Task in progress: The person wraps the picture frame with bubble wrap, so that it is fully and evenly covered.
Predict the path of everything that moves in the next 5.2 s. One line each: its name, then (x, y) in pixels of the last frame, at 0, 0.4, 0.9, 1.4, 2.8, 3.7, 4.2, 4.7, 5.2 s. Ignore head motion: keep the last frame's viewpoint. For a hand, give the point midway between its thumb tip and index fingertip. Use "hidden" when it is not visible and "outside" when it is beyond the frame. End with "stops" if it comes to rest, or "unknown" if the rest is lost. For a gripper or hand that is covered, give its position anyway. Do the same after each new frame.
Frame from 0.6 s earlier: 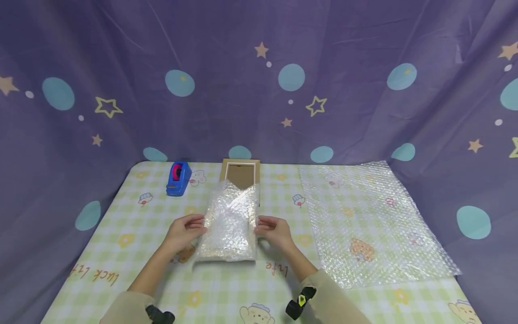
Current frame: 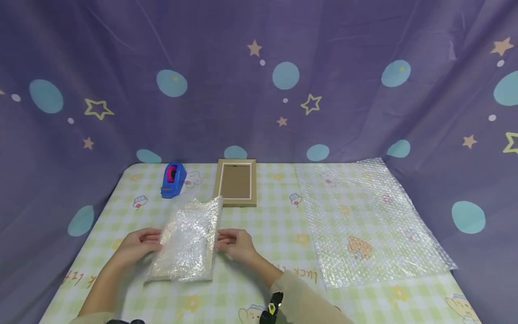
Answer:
bubble-wrapped package: (189, 241) (175, 243) (176, 243) (174, 241) (176, 241) (171, 238) stops
clear bubble wrap sheet: (367, 221) (367, 221) (367, 221) (367, 221) (367, 221) (367, 221) (367, 219) (360, 220) (338, 211)
left hand: (156, 239) (142, 244) (143, 243) (141, 242) (164, 216) (285, 194) (311, 196) (306, 203) (286, 204)
right hand: (211, 239) (198, 242) (199, 242) (196, 242) (273, 222) (362, 221) (377, 223) (372, 226) (350, 215)

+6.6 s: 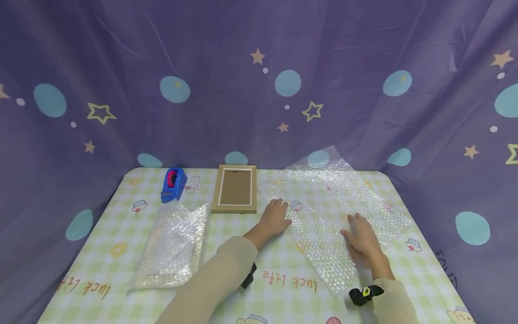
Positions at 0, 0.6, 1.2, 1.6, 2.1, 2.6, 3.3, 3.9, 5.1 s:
wooden picture frame: (235, 188) (235, 188) (235, 188) (235, 188) (235, 188) (235, 189) (235, 186) (243, 171) (320, 192)
left hand: (283, 212) (283, 212) (281, 212) (274, 204) (223, 185) (210, 190) (211, 187) (217, 175) (292, 194)
right hand: (340, 224) (340, 224) (340, 224) (339, 217) (294, 195) (250, 196) (249, 197) (259, 185) (334, 207)

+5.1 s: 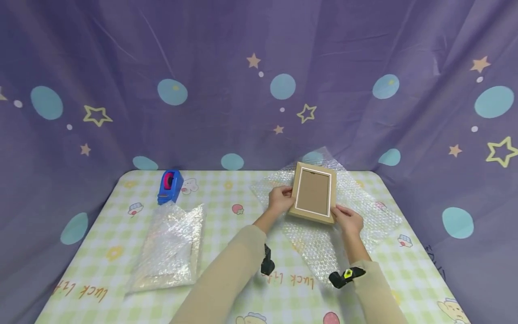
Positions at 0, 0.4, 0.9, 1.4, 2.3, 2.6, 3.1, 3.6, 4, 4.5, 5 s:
wooden picture frame: (313, 193) (323, 200) (321, 203) (303, 202) (299, 204) stops
clear bubble wrap sheet: (327, 213) (327, 213) (327, 213) (307, 210) (301, 212) stops
left hand: (287, 194) (297, 202) (293, 206) (277, 206) (273, 208) stops
right hand: (327, 207) (339, 214) (336, 216) (319, 215) stops

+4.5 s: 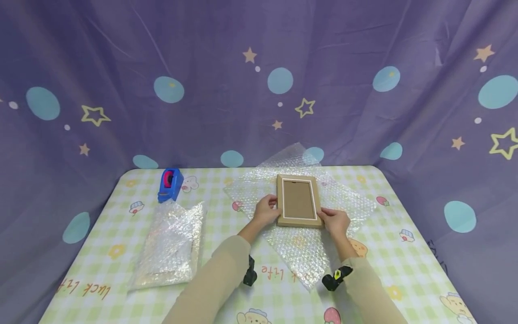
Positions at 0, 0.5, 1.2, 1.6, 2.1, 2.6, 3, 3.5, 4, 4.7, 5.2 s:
wooden picture frame: (299, 201) (298, 201) (298, 200) (298, 200) (298, 200) (299, 214) stops
left hand: (273, 205) (271, 205) (267, 237) (269, 234) (275, 233) (270, 231) (268, 222) (274, 215) (278, 217) stops
right hand: (314, 210) (316, 212) (322, 249) (322, 253) (327, 241) (324, 238) (320, 226) (320, 227) (320, 227) (321, 196) (316, 174)

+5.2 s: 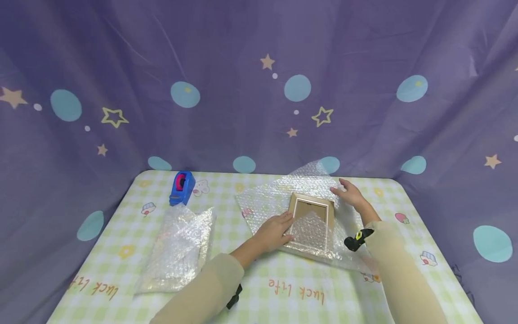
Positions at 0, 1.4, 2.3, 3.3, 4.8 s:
left hand: (288, 228) (289, 228) (289, 227) (292, 227) (240, 202)
right hand: (330, 183) (308, 221) (303, 228) (301, 237) (303, 235)

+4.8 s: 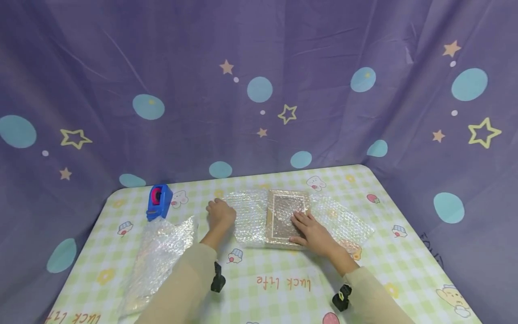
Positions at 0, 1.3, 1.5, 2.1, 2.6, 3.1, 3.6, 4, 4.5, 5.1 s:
wooden picture frame: (287, 217) (273, 217) stops
clear bubble wrap sheet: (290, 217) (278, 216) (279, 217) (283, 218) stops
left hand: (220, 206) (227, 185) (243, 186) (275, 201) (276, 205) (275, 207) (270, 208) (253, 215) (256, 229) (258, 221)
right hand: (285, 228) (270, 228) (269, 228) (268, 229) (269, 232) (274, 229) stops

